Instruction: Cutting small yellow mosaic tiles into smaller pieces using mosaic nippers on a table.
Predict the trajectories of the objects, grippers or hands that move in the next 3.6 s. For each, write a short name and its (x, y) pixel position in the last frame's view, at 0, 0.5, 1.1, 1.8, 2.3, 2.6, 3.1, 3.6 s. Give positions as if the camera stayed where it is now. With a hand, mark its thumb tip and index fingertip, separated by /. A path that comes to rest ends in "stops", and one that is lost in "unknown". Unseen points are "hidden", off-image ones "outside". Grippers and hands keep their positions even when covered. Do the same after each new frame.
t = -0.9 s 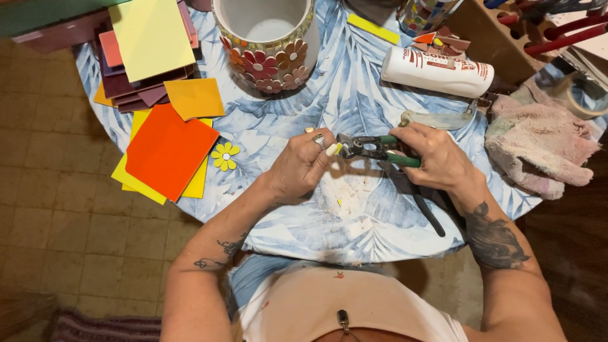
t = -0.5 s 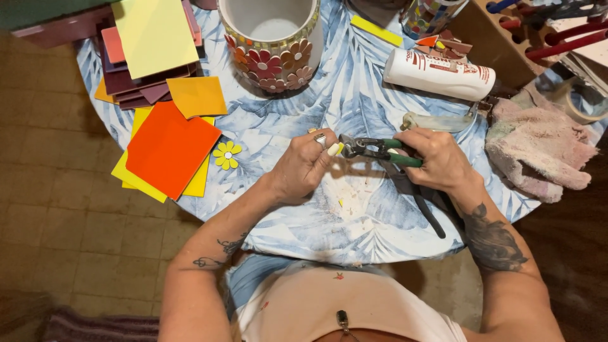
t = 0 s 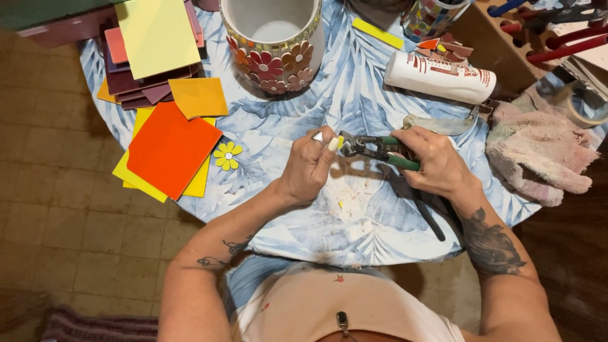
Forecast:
green-handled mosaic nippers: (377, 148) (377, 147) (378, 147) (379, 146) (393, 128) (400, 120) stops
small yellow tile piece: (340, 142) (340, 138) (341, 138) (340, 139) (341, 133) stops
left hand: (330, 142)/(336, 160) (330, 143)/(335, 158) (332, 143)/(336, 157) (332, 142)/(335, 159) (332, 131)/(340, 117) (328, 131)/(344, 120) stops
right hand: (392, 155)/(390, 136) (392, 151)/(388, 137) (393, 153)/(388, 136) (394, 149)/(390, 143) (399, 141)/(400, 122) (404, 136)/(406, 117) (406, 133)/(409, 115) (409, 139)/(407, 114)

